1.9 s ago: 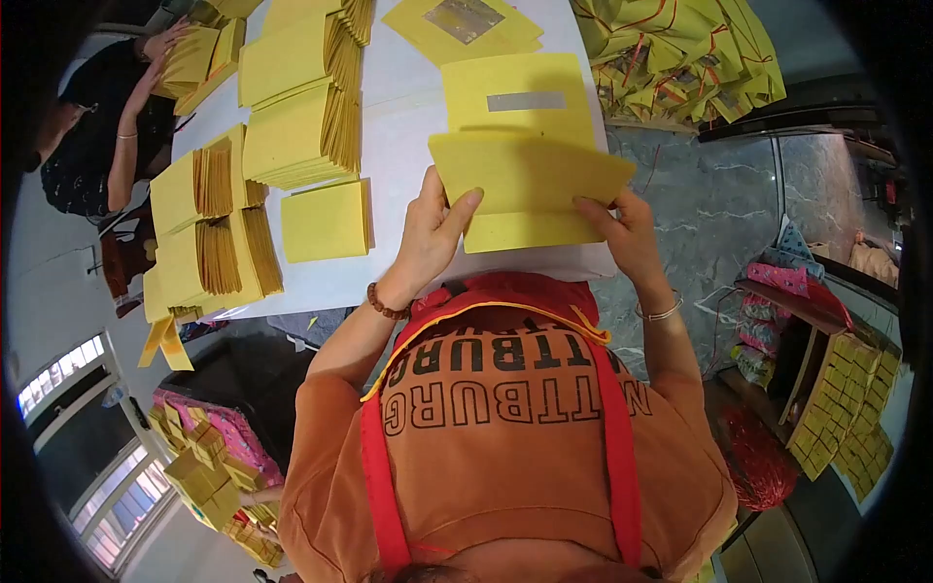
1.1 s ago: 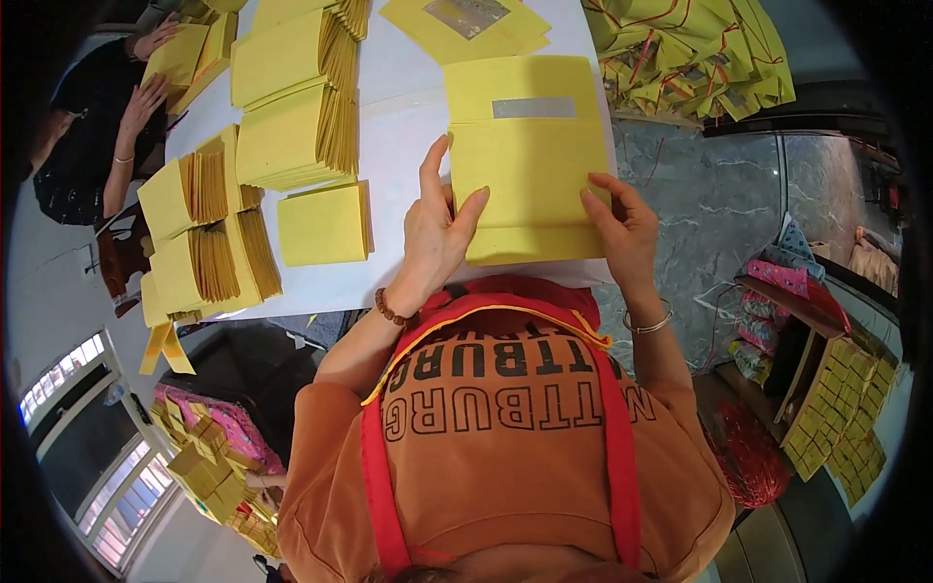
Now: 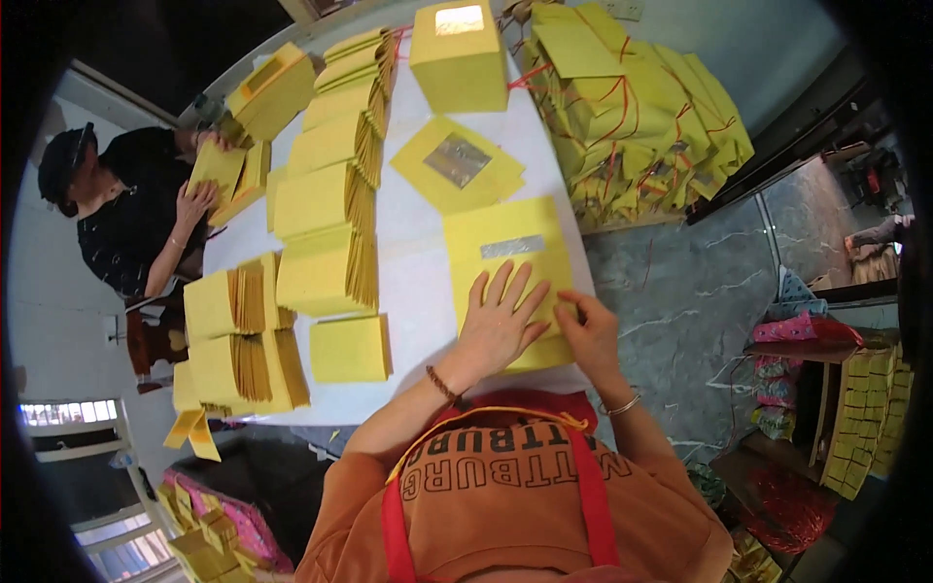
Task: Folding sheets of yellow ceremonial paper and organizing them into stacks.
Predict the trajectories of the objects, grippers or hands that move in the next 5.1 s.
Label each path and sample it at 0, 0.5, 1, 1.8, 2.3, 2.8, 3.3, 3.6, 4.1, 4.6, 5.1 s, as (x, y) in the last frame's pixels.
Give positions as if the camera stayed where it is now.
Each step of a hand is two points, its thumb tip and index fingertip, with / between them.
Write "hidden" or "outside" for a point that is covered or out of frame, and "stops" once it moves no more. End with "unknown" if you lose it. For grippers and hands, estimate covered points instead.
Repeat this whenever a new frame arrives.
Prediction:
folded bunch of yellow paper: (513, 297) (510, 296) (511, 293) (522, 298) (345, 352) (353, 341) (355, 355) stops
yellow foil paper with orange stripes: (577, 47) (577, 47) (577, 47) (577, 47) (577, 47) (577, 47) (577, 47) (577, 47) (569, 34) outside (416, 17)
left hand: (542, 326)/(544, 284) (526, 321)/(530, 280) (496, 293)/(500, 259) (537, 308)/(535, 278) (342, 375)/(341, 348) (353, 373)/(357, 345) (356, 360)/(347, 349) stops
right hand: (561, 310)/(565, 295) (511, 367)/(504, 325) (508, 366)/(504, 312) (609, 268)/(587, 231) (674, 253)/(638, 225) (648, 219)/(612, 212) (582, 122)/(590, 108) (575, 92)/(576, 81) (570, 78)/(574, 51) outside (460, 32)/(465, 24)

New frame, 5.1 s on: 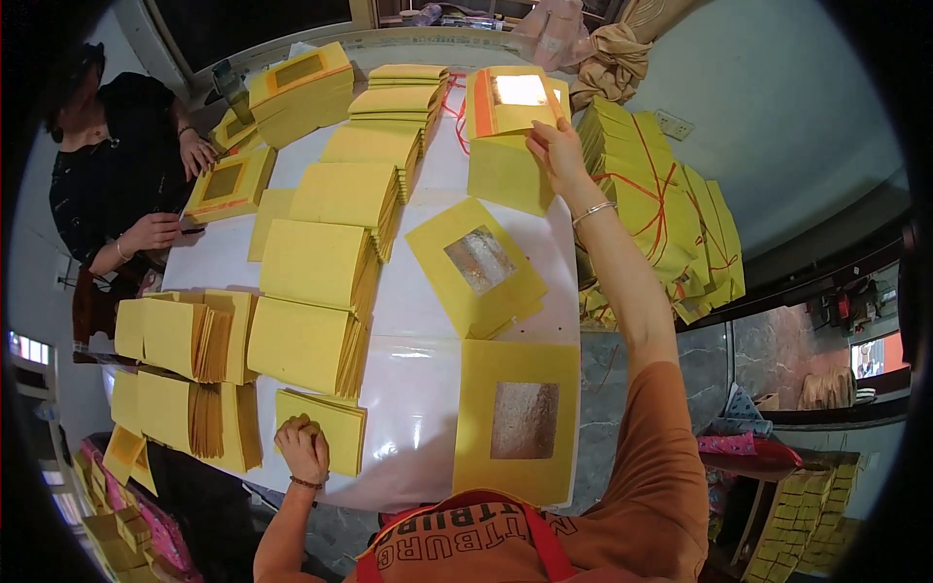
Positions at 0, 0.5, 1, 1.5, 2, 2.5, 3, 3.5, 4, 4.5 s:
yellow foil paper with orange stripes: (515, 99) (522, 106) (520, 113) (503, 128) (503, 128) (503, 128) (503, 128) (503, 128) (503, 128) hidden
loose yellow sheets with silver foil: (478, 264) (478, 264) (478, 264) (478, 264) (471, 263) (463, 253) (550, 111) (526, 122) (527, 135) (527, 135)
right hand: (534, 122)/(539, 112) (537, 129)/(543, 125) (534, 142)/(545, 139) (502, 252)/(521, 233) (490, 278)/(515, 250) (493, 258)/(490, 230) (563, 112)/(558, 108) (523, 132)/(511, 136) (612, 316)/(595, 297) (616, 409)/(609, 387)

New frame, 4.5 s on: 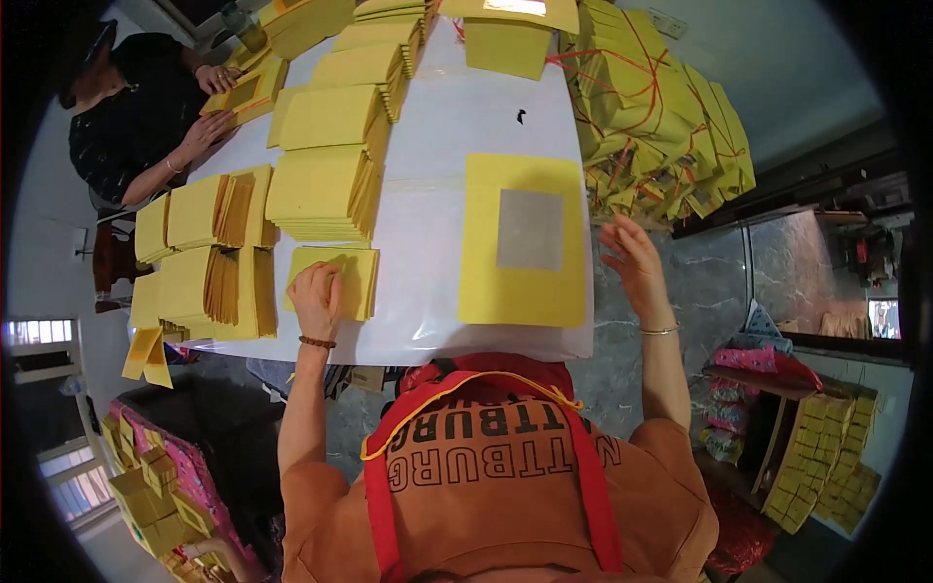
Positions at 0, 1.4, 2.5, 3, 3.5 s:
left hand: (336, 279)/(333, 270) (451, 251)/(459, 228) (495, 263)/(467, 225) (512, 258)/(521, 237) (534, 234)/(544, 220)
right hand: (626, 231)/(617, 216) (616, 254)/(589, 221) (569, 276)/(564, 250) (561, 277)/(556, 258) (590, 267)/(583, 237)

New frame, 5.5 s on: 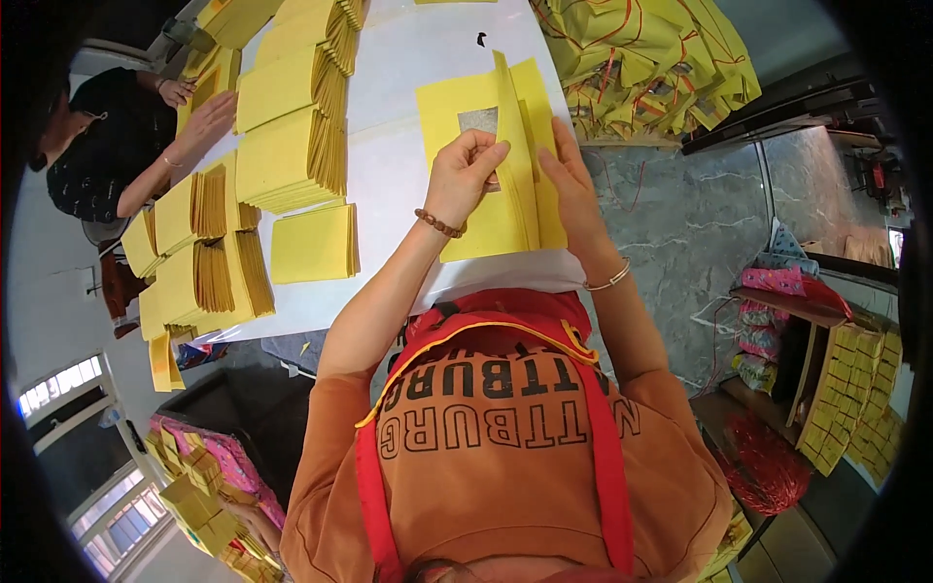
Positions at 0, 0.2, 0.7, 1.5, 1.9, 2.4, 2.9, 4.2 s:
left hand: (505, 145)/(504, 151) (500, 144)/(499, 152) (510, 145)/(506, 148) (500, 143)/(492, 113) (511, 145)/(504, 125) (497, 145)/(497, 142) (508, 143)/(505, 132) (499, 140)/(498, 120)
right hand: (542, 149)/(546, 119) (572, 139)/(578, 104) (520, 161)/(527, 128) (513, 172)/(525, 128) unknown

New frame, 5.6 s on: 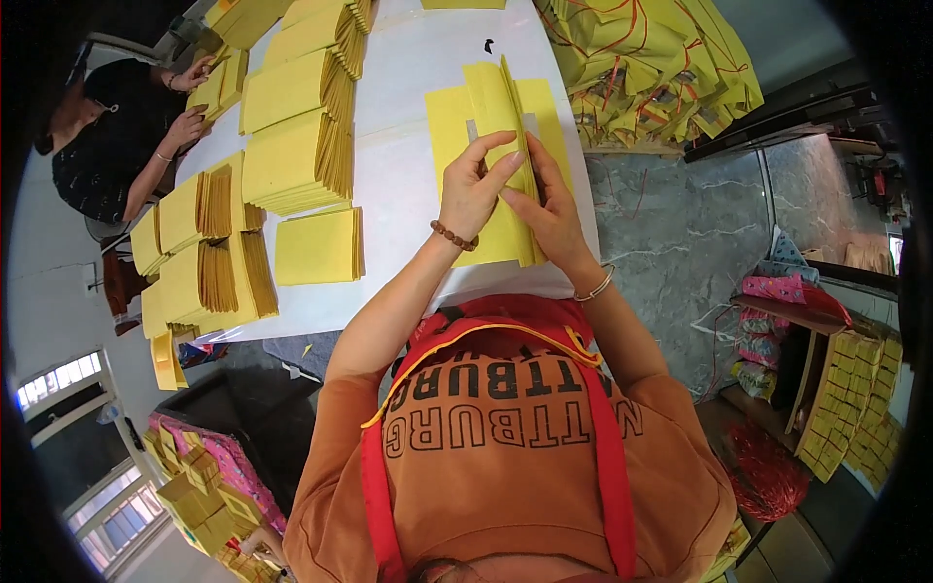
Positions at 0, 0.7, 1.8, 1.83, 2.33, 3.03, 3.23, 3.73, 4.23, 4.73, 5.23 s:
left hand: (515, 156)/(512, 139) (510, 149)/(513, 150) (520, 160)/(513, 137) (520, 160)/(513, 138) (497, 159)/(496, 142) (514, 157)/(511, 139) (509, 156)/(509, 150) (499, 158)/(496, 153) (503, 151)/(499, 133) (511, 160)/(506, 142) (494, 156)/(495, 142)
right hand: (507, 194)/(527, 139) (527, 185)/(530, 138) (506, 193)/(526, 138) (506, 193)/(526, 138) (522, 182)/(526, 140) (508, 193)/(524, 140) (515, 188)/(526, 139) (512, 191)/(522, 141) (514, 192)/(523, 140) (502, 199)/(523, 140) (547, 171)/(530, 139)

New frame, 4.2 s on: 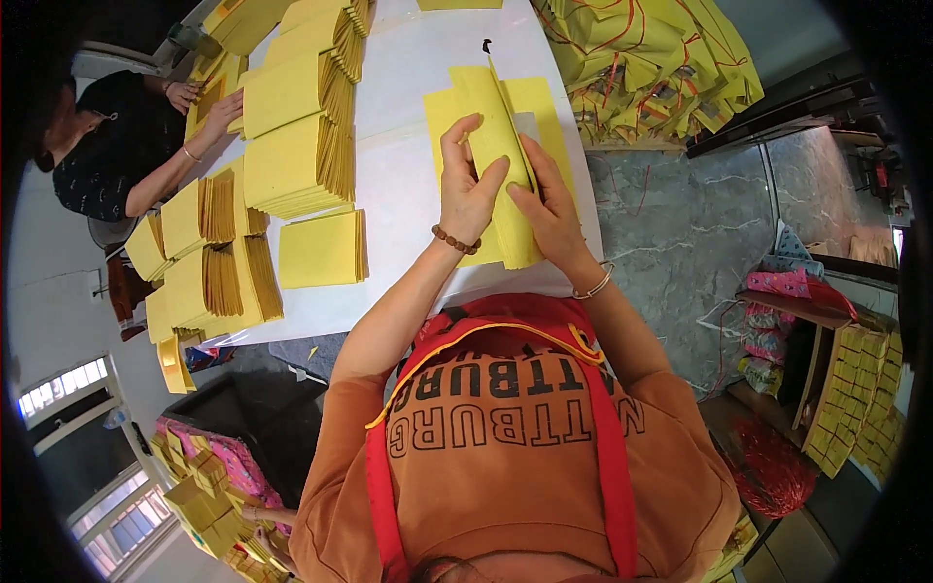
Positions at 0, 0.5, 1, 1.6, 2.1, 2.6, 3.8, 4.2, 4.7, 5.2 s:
bunch of yellow silver-foil sheets: (494, 163) (490, 162) (502, 164) (496, 164) (506, 160) (504, 158) (517, 207) (502, 175) stops
left hand: (503, 149)/(499, 132) (511, 158)/(506, 141) (494, 155)/(495, 141) (498, 151)/(501, 146) (498, 144)/(494, 123) (462, 134)/(469, 110) (466, 238)/(467, 215) (460, 199)/(425, 158) (458, 194)/(433, 155) (525, 205)/(512, 154)
right hand: (515, 191)/(522, 139) (503, 198)/(522, 138) (547, 168)/(530, 138) (519, 190)/(522, 140) (555, 164)/(530, 135) (546, 163)/(535, 133) (567, 223)/(561, 209) (560, 194)/(563, 169) (559, 184)/(559, 162) (560, 185)/(560, 163)

